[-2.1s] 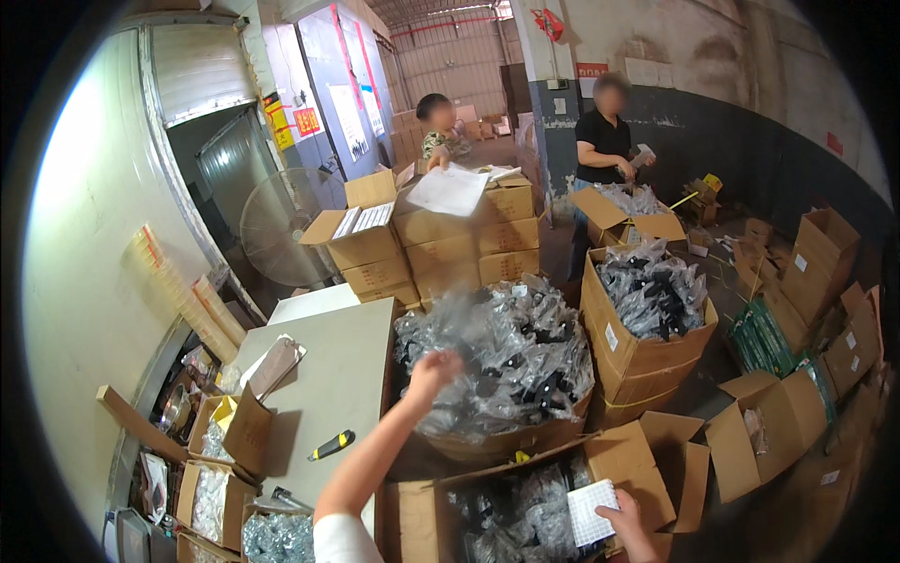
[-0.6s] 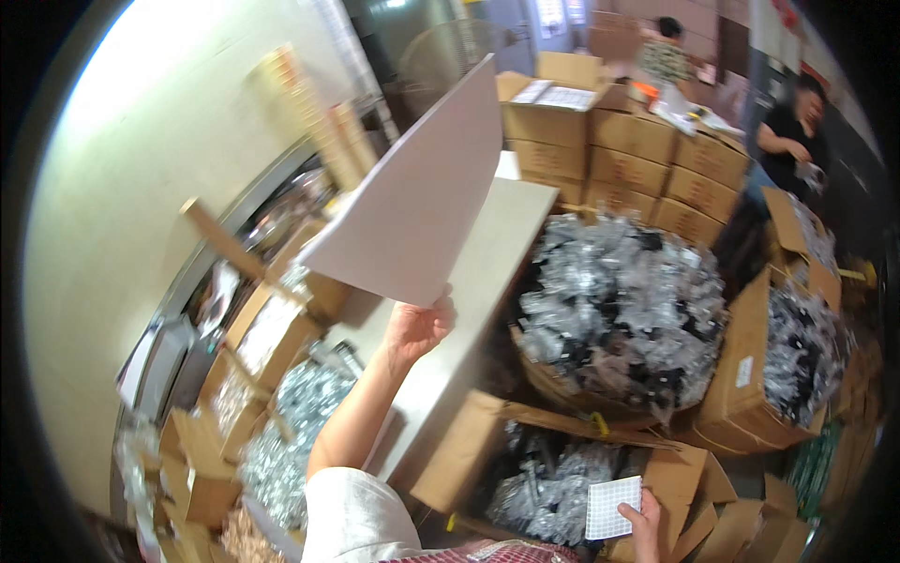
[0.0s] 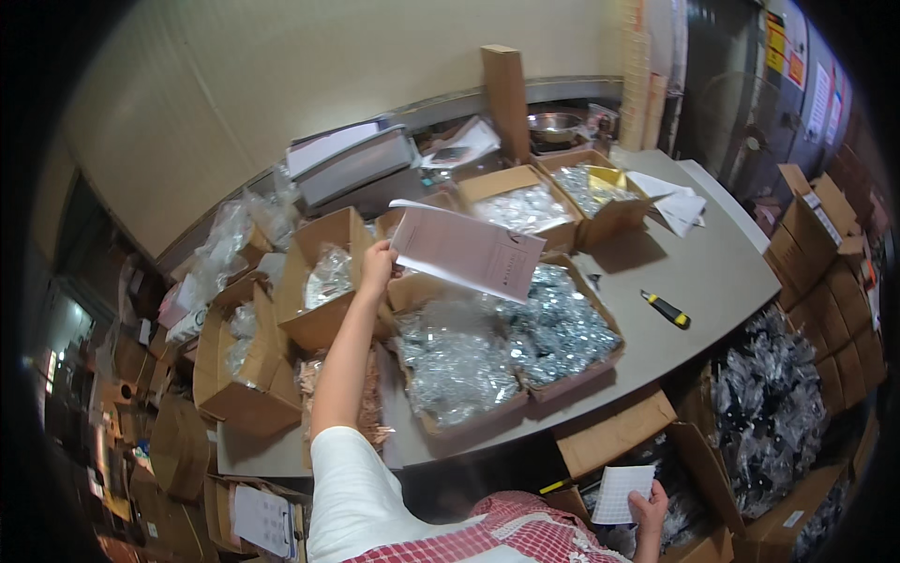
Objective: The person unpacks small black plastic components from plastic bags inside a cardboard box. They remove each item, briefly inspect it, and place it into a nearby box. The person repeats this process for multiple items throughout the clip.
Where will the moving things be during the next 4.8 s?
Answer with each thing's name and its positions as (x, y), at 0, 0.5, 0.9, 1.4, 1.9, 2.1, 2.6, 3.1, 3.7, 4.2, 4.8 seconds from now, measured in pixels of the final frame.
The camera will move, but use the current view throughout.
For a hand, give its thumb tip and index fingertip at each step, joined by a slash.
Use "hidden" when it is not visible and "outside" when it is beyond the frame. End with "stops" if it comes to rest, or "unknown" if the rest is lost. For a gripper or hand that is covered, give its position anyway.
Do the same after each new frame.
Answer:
white printed paper document: (467, 251) (355, 262) (309, 262) (280, 227) (286, 256) (287, 247) hidden hidden hidden hidden hidden
white sticker sheet: (623, 494) (599, 473) (595, 489) (592, 469) (572, 445) (575, 448) (569, 486) (568, 482) outside outside (619, 518)
left hand: (395, 253)/(404, 248) (297, 251)/(307, 244) (248, 263)/(251, 261) (232, 237)/(232, 235) (256, 284)/(255, 287) (268, 257)/(266, 258) (301, 248)/(295, 251) (442, 306)/(455, 302) (626, 542)/(626, 533) (633, 539)/(628, 536) (623, 503)/(618, 500)
right hand: (632, 495)/(639, 479) (614, 472)/(620, 456) (609, 487)/(614, 470) (610, 475)/(617, 465) (594, 450)/(607, 437) (596, 454)/(610, 441) (582, 497)/(597, 481) (576, 482)/(593, 468) (635, 558)/(649, 541) (635, 553)/(646, 544) (636, 512)/(638, 504)

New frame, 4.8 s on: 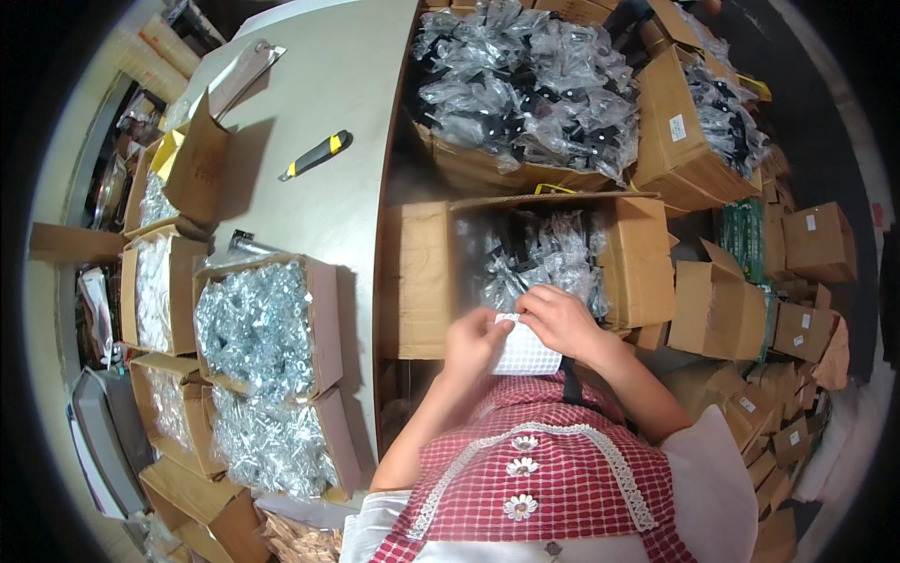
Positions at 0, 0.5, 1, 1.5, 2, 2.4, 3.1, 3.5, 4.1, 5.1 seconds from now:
white sticker sheet: (525, 346) (553, 314) (628, 298) (622, 307) (622, 308) (636, 307) (677, 299) stops
black bracket with square plate: hidden hidden hidden hidden hidden (534, 276) (545, 290) (534, 287) (547, 278) (516, 299)
clear plastic bag: hidden hidden hidden hidden hidden (542, 266) (547, 260) (533, 264) (536, 261) (525, 269)
left hand: (510, 323)/(503, 323) (520, 310)/(520, 305) (501, 253)/(500, 242) (488, 252)/(510, 236) (491, 244)/(509, 231) (511, 292)/(523, 273) (526, 312)/(536, 293) (517, 310)/(525, 290) (542, 313)/(543, 281) (490, 253)/(512, 261)
right hand: (529, 317)/(521, 310) (548, 305)/(546, 291) (585, 298)/(582, 265) (585, 321)/(594, 282) (582, 303)/(587, 264) (576, 288)/(593, 252) (563, 295)/(572, 269) (563, 294)/(579, 261) (550, 299)/(553, 260) (563, 285)/(564, 274)

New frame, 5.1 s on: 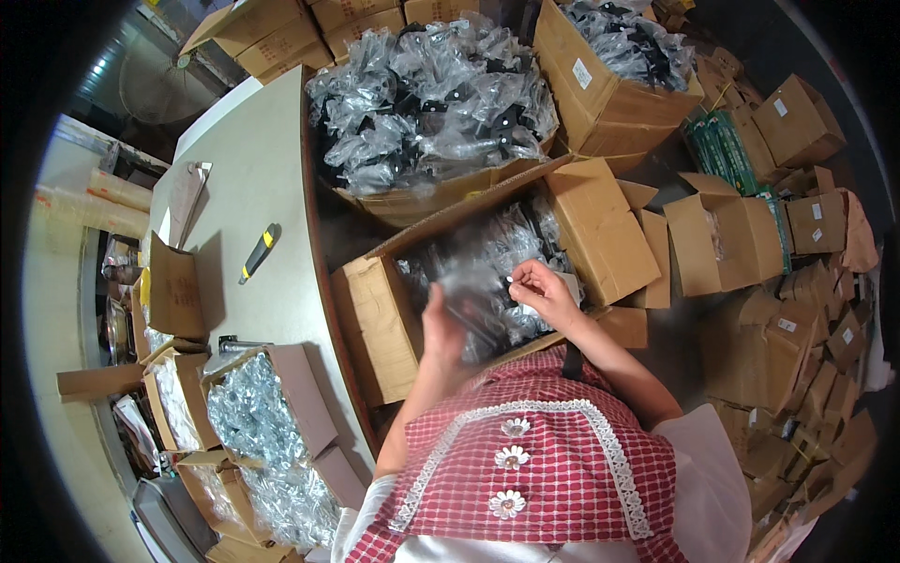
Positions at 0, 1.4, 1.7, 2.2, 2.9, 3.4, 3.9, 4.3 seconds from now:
black bracket with square plate: (475, 318) (483, 318) (490, 298) (514, 284) (541, 269) (560, 275) (556, 266) (558, 260)
clear plastic bag: (474, 286) (480, 261) (478, 246) (501, 252) (502, 262) (494, 244) (516, 257) (533, 245)
left hand: (434, 284)/(460, 283) (446, 286)/(472, 277) (467, 279)/(479, 283) (497, 277)/(502, 286) (501, 286)/(505, 298) (496, 267)/(505, 277) (538, 281)/(548, 296) (543, 275)/(552, 285)
right hand: (510, 290)/(509, 278) (500, 333)/(500, 323) (507, 315)/(511, 305) (527, 287)/(525, 278) (557, 263)/(548, 256) (587, 267)/(577, 263) (569, 255)/(554, 236) (572, 276)/(542, 243)

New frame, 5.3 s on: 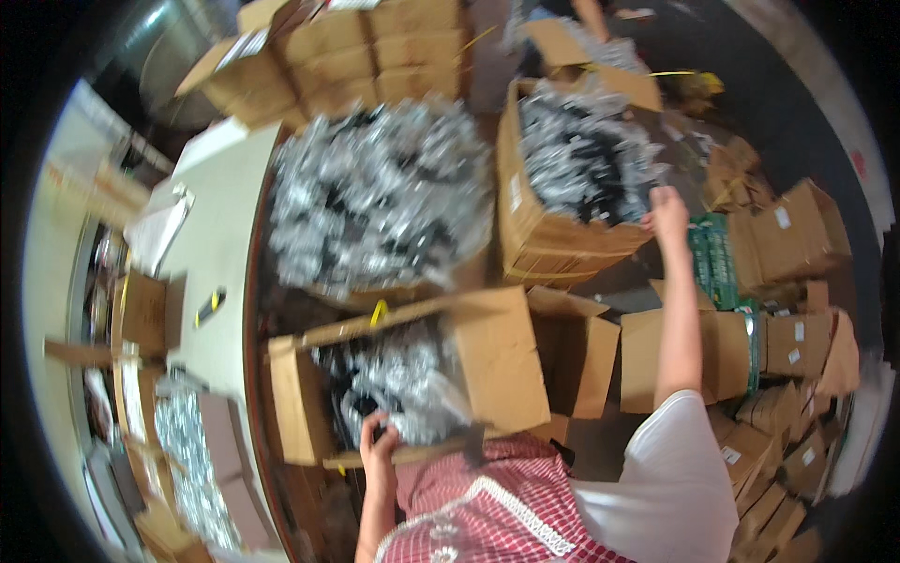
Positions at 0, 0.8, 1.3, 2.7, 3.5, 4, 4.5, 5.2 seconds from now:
white sticker sheet: (449, 396) (449, 396) (449, 396) (449, 396) (449, 396) (449, 396) (452, 397) (415, 420)
black bracket with square plate: (377, 429) hidden hidden (388, 434) hidden hidden (407, 429) (375, 399)
left hand: (394, 432)/(386, 416) (387, 441)/(379, 436) (337, 419)/(338, 419) (397, 442)/(399, 440) (420, 442)/(422, 452) (418, 448)/(415, 456) (430, 433)/(434, 437) (397, 411)/(388, 407)
right hand: (654, 190)/(651, 197) (426, 388)/(419, 378) (413, 357)/(414, 355) (481, 466)/(481, 460) (526, 448)/(526, 444) (525, 415)/(523, 410) (465, 420)/(473, 395) (414, 447)/(409, 432)

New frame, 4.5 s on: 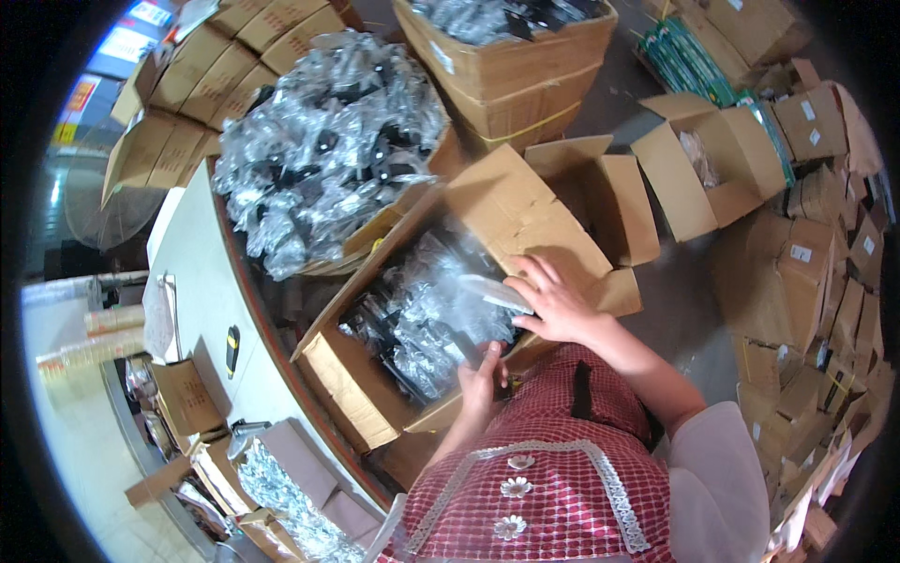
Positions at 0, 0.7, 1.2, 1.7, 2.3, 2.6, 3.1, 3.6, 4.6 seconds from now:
white sticker sheet: (495, 293) (471, 336) (454, 355) (477, 346) (449, 301) (402, 300) (416, 298) (387, 339) (363, 373)
black bracket with square plate: (468, 352) (422, 338) (404, 364) (428, 355) (401, 335) (404, 344) (407, 349) (375, 382) (348, 369)
clear plastic bag: hidden hidden hidden hidden hidden hidden hidden (466, 283) (424, 351)
left hand: (493, 344)/(500, 346) (449, 338)/(439, 339) (437, 369)/(423, 362) (450, 357)/(445, 348) (432, 326)/(430, 335) (404, 328)/(409, 347) (409, 331)/(413, 340) (385, 365)/(378, 366) (339, 371)/(342, 360)
right hand: (521, 311)/(515, 279) (482, 367)/(469, 353) (496, 285)/(498, 276) (493, 285)/(494, 283) (474, 368)/(470, 361) (452, 380)/(453, 372) (465, 354)/(465, 350) (470, 295)/(462, 258) (458, 349)/(428, 338)

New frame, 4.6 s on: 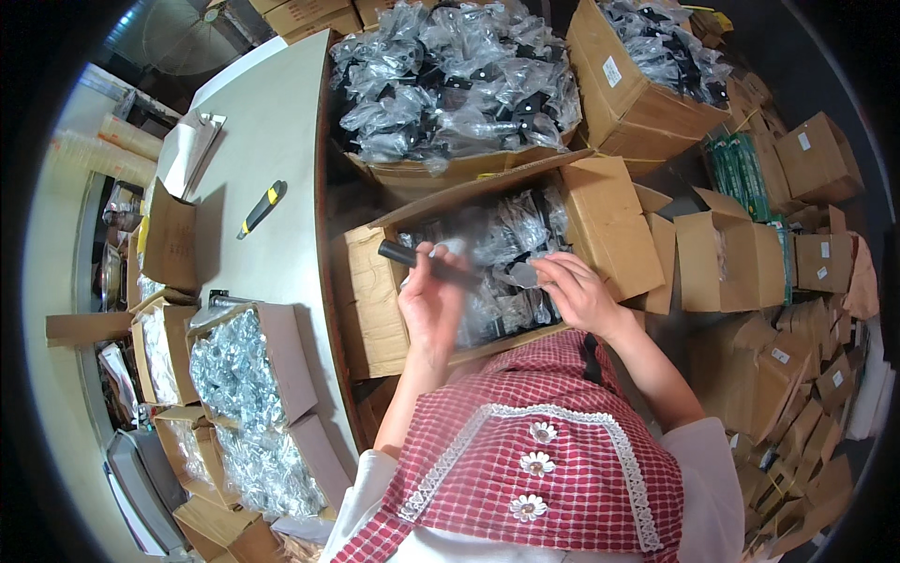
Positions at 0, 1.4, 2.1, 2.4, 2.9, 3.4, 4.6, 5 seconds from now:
black bracket with square plate: (429, 263) (529, 291) (510, 281) (480, 275) (515, 273) (541, 331) (507, 355) (510, 352)
clear plastic bag: (522, 274) (558, 247) (553, 283) (550, 280) (556, 269) (550, 267) (562, 292) (572, 297)
left hand: (420, 260)/(425, 252) (549, 308)/(554, 286) (524, 293)/(519, 277) (482, 258)/(487, 259) (524, 270)/(529, 259) (555, 312)/(559, 336) (498, 322)/(498, 315) (517, 324)/(518, 311)
right hand: (551, 286)/(538, 261) (556, 296)/(568, 254) (566, 287)/(579, 258) (563, 289)/(578, 257) (562, 288)/(574, 257) (565, 285)/(576, 254) (526, 323)/(520, 291) (527, 324)/(521, 293)

